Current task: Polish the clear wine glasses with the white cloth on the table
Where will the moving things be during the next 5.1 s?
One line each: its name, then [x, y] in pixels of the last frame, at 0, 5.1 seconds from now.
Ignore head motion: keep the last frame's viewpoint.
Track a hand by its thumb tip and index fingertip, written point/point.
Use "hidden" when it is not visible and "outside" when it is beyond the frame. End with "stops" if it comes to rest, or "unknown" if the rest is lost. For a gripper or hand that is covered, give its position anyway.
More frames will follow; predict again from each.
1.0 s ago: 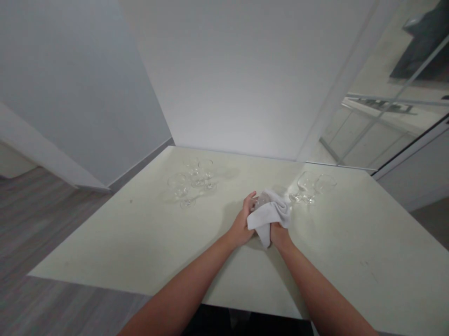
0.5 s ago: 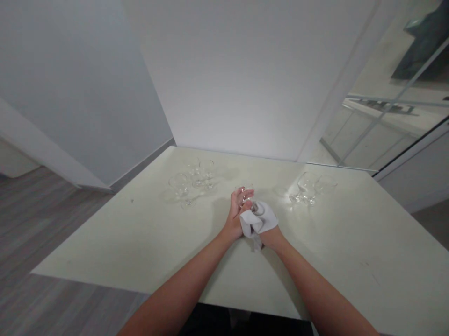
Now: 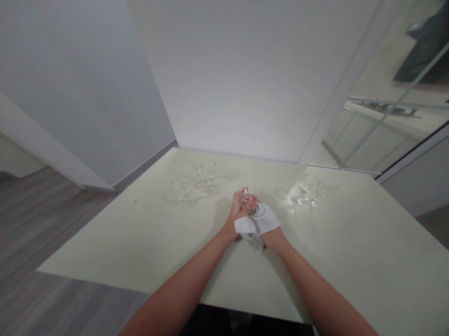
white cloth: [257, 223] [275, 215]
left hand: [254, 202]/[247, 191] [258, 215]/[259, 198]
right hand: [247, 213]/[242, 209] [270, 207]/[269, 203]

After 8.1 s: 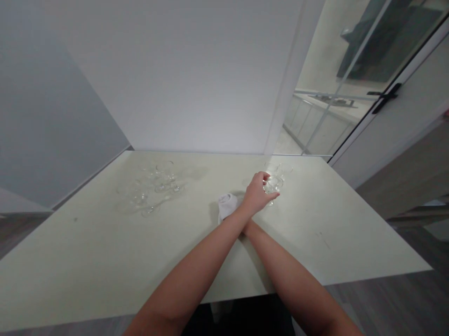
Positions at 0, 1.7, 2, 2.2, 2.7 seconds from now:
left hand: [279, 194]/[270, 179] [267, 204]/[263, 195] unknown

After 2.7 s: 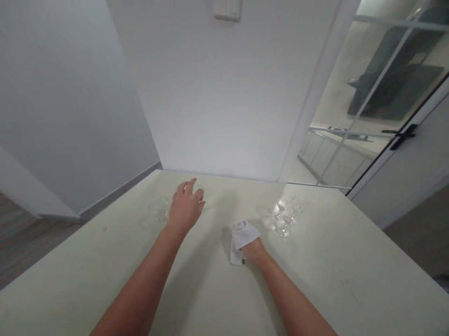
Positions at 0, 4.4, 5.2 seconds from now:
white cloth: [242, 238] [264, 225] [258, 229]
clear wine glass: [199, 198] [248, 218] [250, 233]
left hand: [201, 201]/[201, 200] [247, 228]/[242, 214] [249, 245]/[249, 228]
right hand: [234, 235]/[230, 234] [265, 217]/[253, 214] [255, 224]/[256, 223]

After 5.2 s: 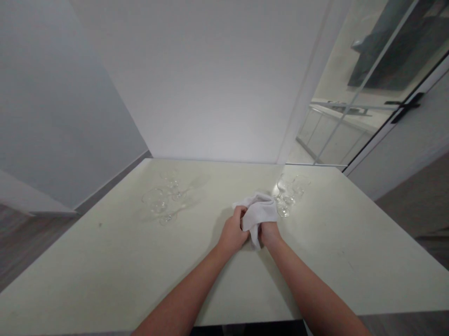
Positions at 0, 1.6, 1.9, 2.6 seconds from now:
clear wine glass: [250, 217] [250, 223] [247, 227] [253, 206]
left hand: [250, 228]/[249, 213] [255, 223]/[258, 215] [254, 219]/[254, 219] [248, 212]/[245, 202]
right hand: [255, 208]/[256, 207] [260, 207]/[260, 207] [255, 209]/[254, 211] [244, 216]/[245, 207]

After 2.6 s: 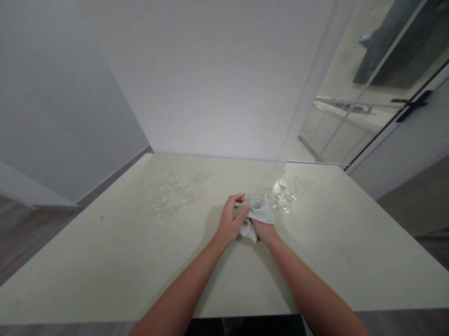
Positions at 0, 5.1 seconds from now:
clear wine glass: [254, 203] [239, 206]
left hand: [249, 208]/[246, 198] [244, 216]/[248, 194]

